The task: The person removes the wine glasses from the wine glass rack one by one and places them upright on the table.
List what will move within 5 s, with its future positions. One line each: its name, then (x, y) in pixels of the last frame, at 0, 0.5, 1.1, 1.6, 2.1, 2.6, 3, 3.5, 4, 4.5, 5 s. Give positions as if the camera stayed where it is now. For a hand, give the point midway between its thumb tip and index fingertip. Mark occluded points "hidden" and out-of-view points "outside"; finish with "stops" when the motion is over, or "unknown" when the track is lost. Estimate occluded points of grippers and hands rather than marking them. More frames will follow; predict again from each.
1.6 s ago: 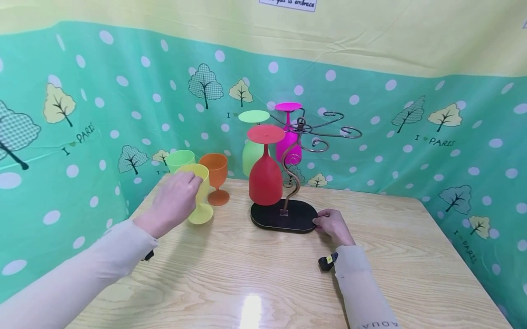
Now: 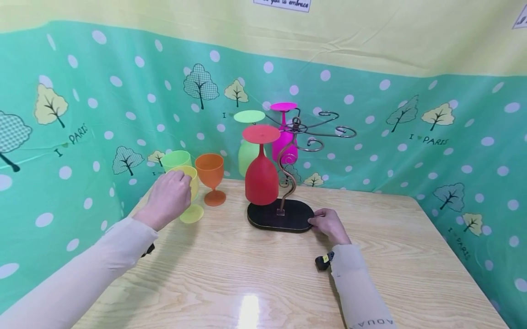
yellow plastic wine glass: (191, 191) (190, 192) (180, 187) stops
red plastic wine glass: (262, 174) (262, 174) (262, 174) (262, 174) (262, 174) (262, 173) (260, 176) (252, 177) (255, 170) (266, 173) (273, 185)
left hand: (182, 187) (186, 180) (210, 160) (233, 144) (250, 139) (258, 140) (258, 139) (251, 131) (255, 124) (271, 125) (269, 136)

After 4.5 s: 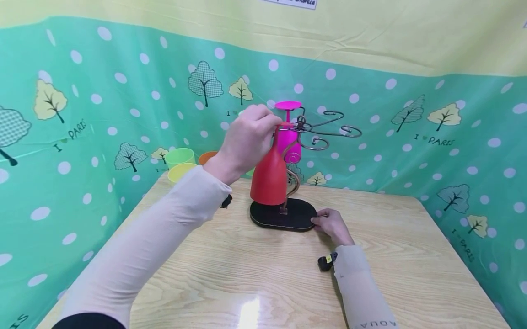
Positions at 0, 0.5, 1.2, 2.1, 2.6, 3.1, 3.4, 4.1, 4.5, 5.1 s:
red plastic wine glass: (270, 172) (276, 184) (270, 205) (266, 218) (269, 217) (272, 213) (281, 216) (307, 209) (330, 199) (351, 184)
left hand: (276, 123) (274, 134) (255, 161) (228, 187) (232, 199) (239, 210) (247, 217) (254, 212) (251, 209) (249, 206)
right hand: (313, 219) (313, 219) (313, 219) (316, 202) (304, 224) (285, 238) (285, 239) (311, 228) (333, 212) (355, 190)

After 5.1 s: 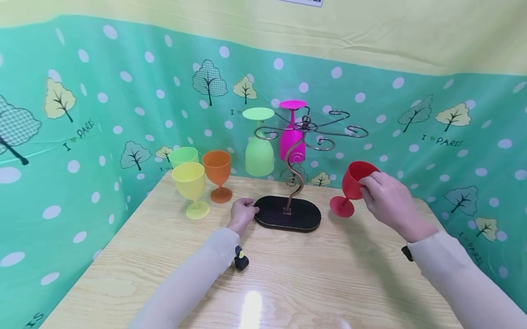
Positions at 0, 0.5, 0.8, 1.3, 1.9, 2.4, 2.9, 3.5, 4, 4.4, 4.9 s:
red plastic wine glass: (357, 185) (368, 185) (377, 187) (385, 187) (386, 186) (391, 186) stops
right hand: (360, 191) (372, 187) (382, 189) (391, 186) (390, 184) (365, 185) (342, 194) (328, 203) (322, 209) (318, 213) (317, 215)

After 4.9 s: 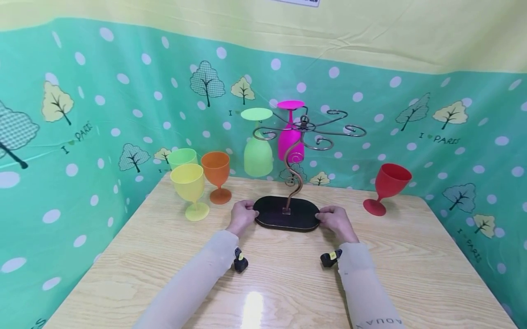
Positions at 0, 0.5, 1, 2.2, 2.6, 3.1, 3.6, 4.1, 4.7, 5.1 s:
light green plastic wine glass: (258, 151) (258, 151) (258, 151) (277, 153) (270, 156) (263, 158) (252, 160) (241, 165) (245, 188) (250, 206)
left hand: (253, 209) (251, 196) (241, 168) (274, 121) (273, 120) (264, 118) (251, 118) (233, 123) (226, 148) (229, 168)

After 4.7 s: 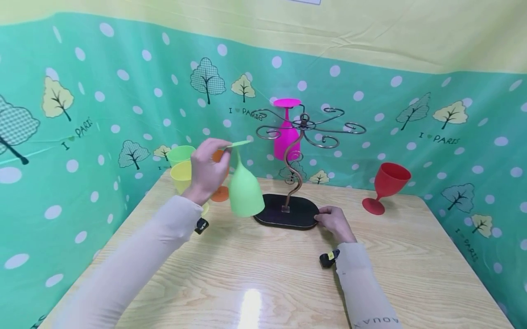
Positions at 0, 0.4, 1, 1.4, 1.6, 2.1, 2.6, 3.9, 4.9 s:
light green plastic wine glass: (245, 186) (250, 204) (261, 227) (266, 230) (274, 226) (276, 223) (279, 214) (305, 211) (351, 188)
left hand: (227, 146) (230, 166) (235, 192) (238, 198) (240, 200) (241, 205) (244, 208) (252, 205) (251, 208)
right hand: (316, 216) (316, 216) (316, 214) (314, 208) (309, 209) (301, 225) (283, 240) (309, 227) (353, 196)

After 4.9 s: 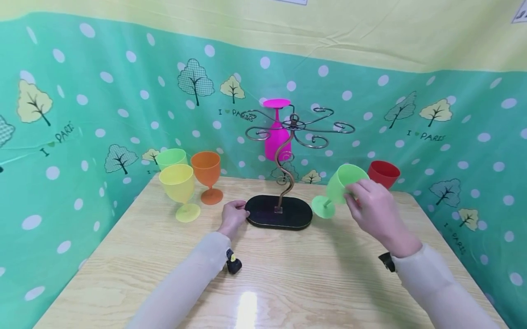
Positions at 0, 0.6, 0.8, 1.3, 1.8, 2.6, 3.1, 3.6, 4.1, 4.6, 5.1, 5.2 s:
light green plastic wine glass: (342, 187) (350, 180) stops
left hand: (244, 210) (244, 210) (244, 210) (244, 210) (244, 210) (244, 210) (244, 210) (244, 210) (244, 210) (242, 185) (248, 133) (250, 128)
right hand: (345, 195) (352, 182) (350, 181) (349, 179) (350, 181) (344, 179) (328, 187) (318, 196) (311, 205) (306, 215) stops

